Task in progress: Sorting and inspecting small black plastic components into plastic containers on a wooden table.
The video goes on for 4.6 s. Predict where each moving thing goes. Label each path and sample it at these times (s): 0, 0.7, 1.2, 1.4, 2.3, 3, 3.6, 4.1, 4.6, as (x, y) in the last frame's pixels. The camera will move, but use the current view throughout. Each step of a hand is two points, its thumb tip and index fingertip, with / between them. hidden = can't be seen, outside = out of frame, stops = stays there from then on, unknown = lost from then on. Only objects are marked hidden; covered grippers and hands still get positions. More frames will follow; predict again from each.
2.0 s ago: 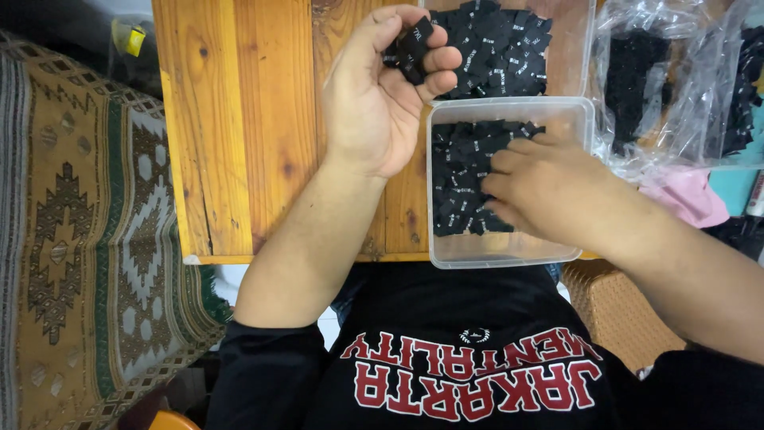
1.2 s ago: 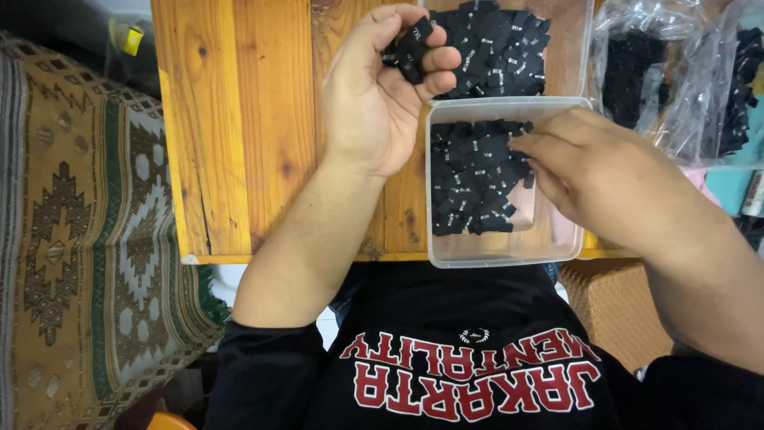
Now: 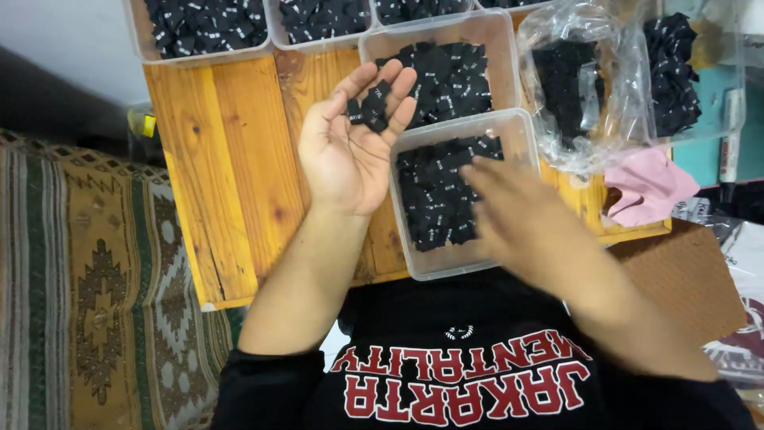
handful of small black size labels: (371, 106) (369, 107) (358, 104) (358, 109) (351, 105) (366, 106) (364, 110) (366, 111) (378, 117)
left hand: (342, 98)/(373, 72) (337, 97)/(372, 74) (326, 94)/(359, 69) (328, 98)/(363, 74) (320, 95)/(357, 71) (334, 95)/(374, 73) (332, 96)/(373, 75) (333, 96)/(374, 76) (350, 97)/(390, 85)
right hand: (477, 213)/(465, 167) (534, 188)/(519, 168) (478, 228)/(433, 173) (479, 221)/(460, 203) (513, 157)/(501, 148) (468, 193)/(456, 190) (456, 195)/(463, 196) (455, 191)/(464, 196) (458, 198)/(453, 198)

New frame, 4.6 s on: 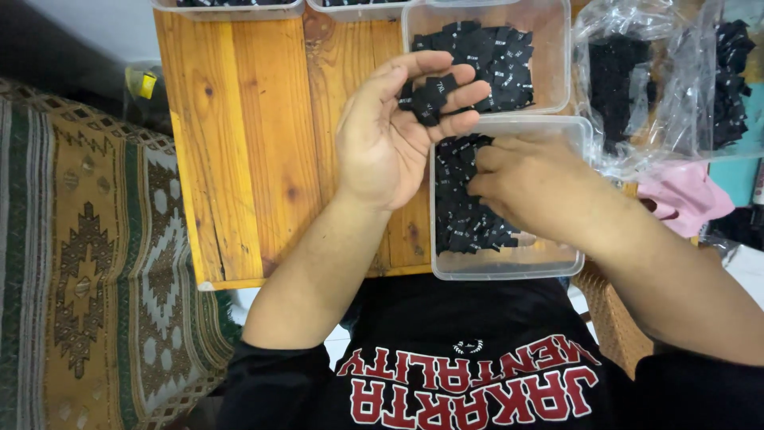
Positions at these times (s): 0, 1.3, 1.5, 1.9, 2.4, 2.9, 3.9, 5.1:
handful of small black size labels: (427, 98) (455, 123) (445, 115) (446, 114) (446, 116) (459, 129) (440, 114) (448, 118)
left hand: (399, 71)/(446, 62) (432, 93)/(483, 90) (420, 84)/(472, 78) (422, 88)/(472, 79) (420, 84)/(473, 77) (438, 97)/(489, 93) (420, 88)/(469, 77) (425, 88)/(476, 83)
right hand: (487, 196)/(482, 195) (514, 125)/(510, 122) (497, 176)/(493, 172) (474, 196)/(457, 192) (474, 196)/(464, 185) (497, 159)/(485, 151) (505, 195)/(501, 183) (509, 171)/(494, 166)

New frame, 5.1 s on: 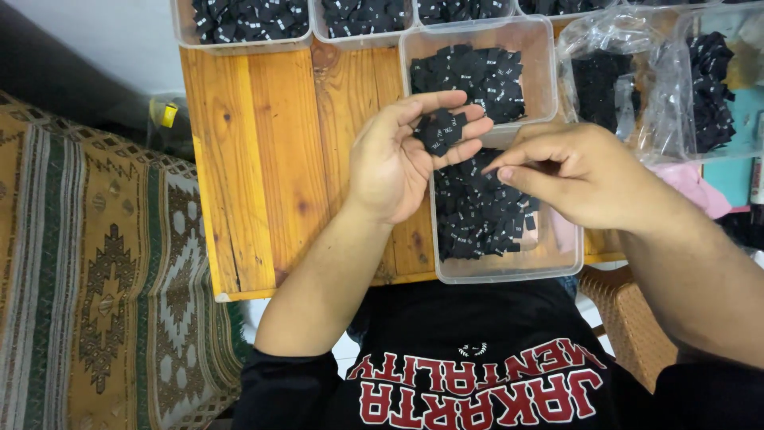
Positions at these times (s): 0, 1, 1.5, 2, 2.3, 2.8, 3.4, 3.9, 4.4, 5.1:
handful of small black size labels: (439, 130) (441, 133) (442, 135) (451, 147) (447, 142) (418, 86) hidden hidden hidden hidden
left hand: (418, 104)/(463, 98) (418, 113)/(465, 100) (419, 113)/(468, 105) (434, 124)/(480, 114) (430, 121)/(475, 112) (382, 59)/(440, 53) (545, 103)/(546, 59) (501, 178)/(500, 190) (488, 220)/(491, 228) (473, 196)/(476, 213)
right hand: (499, 176)/(486, 172) (503, 177)/(489, 171) (505, 177)/(491, 172) (476, 156)/(466, 147) (469, 146)/(478, 135) (634, 257)/(628, 217) (615, 232)/(619, 216) (602, 230)/(615, 220) (578, 236)/(576, 230) (562, 249)/(578, 228)

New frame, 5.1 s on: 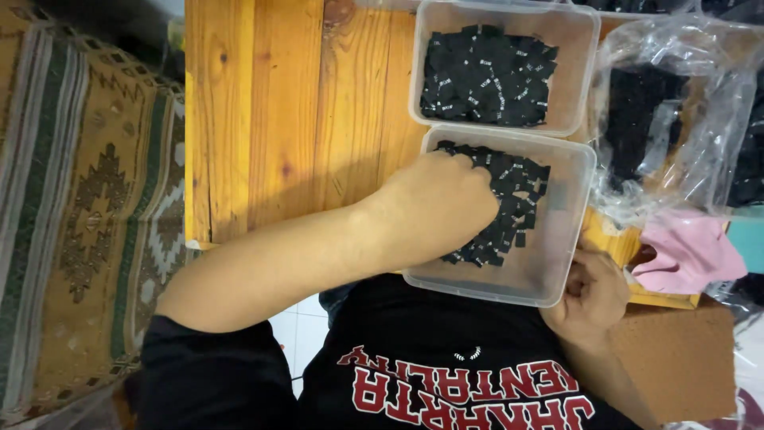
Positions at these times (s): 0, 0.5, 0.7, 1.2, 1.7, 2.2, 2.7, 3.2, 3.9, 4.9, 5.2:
left hand: (460, 199)/(459, 218) (496, 213)/(514, 202) (499, 239)/(520, 197) (492, 200)/(511, 165) (492, 198)/(496, 196) (466, 190)/(495, 185) (453, 186)/(464, 196) (433, 207)/(438, 219) (457, 192)/(470, 198) (455, 188)/(462, 200) (462, 188)/(459, 199)
right hand: (545, 272)/(569, 253) (540, 275)/(571, 252) (549, 268)/(568, 252) (568, 265)/(573, 251) (580, 253)/(589, 233) (574, 280)/(544, 233) (585, 280)/(550, 230) (580, 289)/(549, 241) (587, 283)/(555, 238) (593, 280)/(560, 236) (595, 289)/(564, 240)

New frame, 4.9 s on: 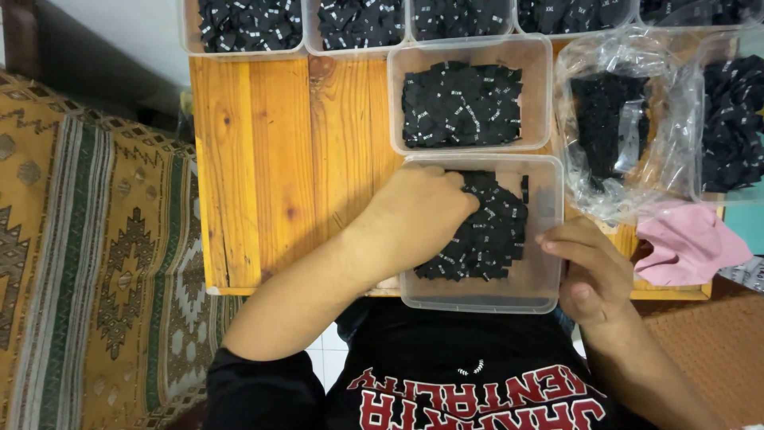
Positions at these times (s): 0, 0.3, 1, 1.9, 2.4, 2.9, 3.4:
left hand: (443, 210)/(451, 220) (448, 210)/(447, 220) (461, 140)/(470, 127) (455, 214)/(451, 226) (467, 232)/(463, 232) (450, 117)/(458, 104) (448, 218)/(445, 234)
right hand: (583, 286)/(548, 246) (586, 295)/(553, 249) (575, 307)/(545, 248) (572, 300)/(544, 247) (571, 297)/(544, 249) stops

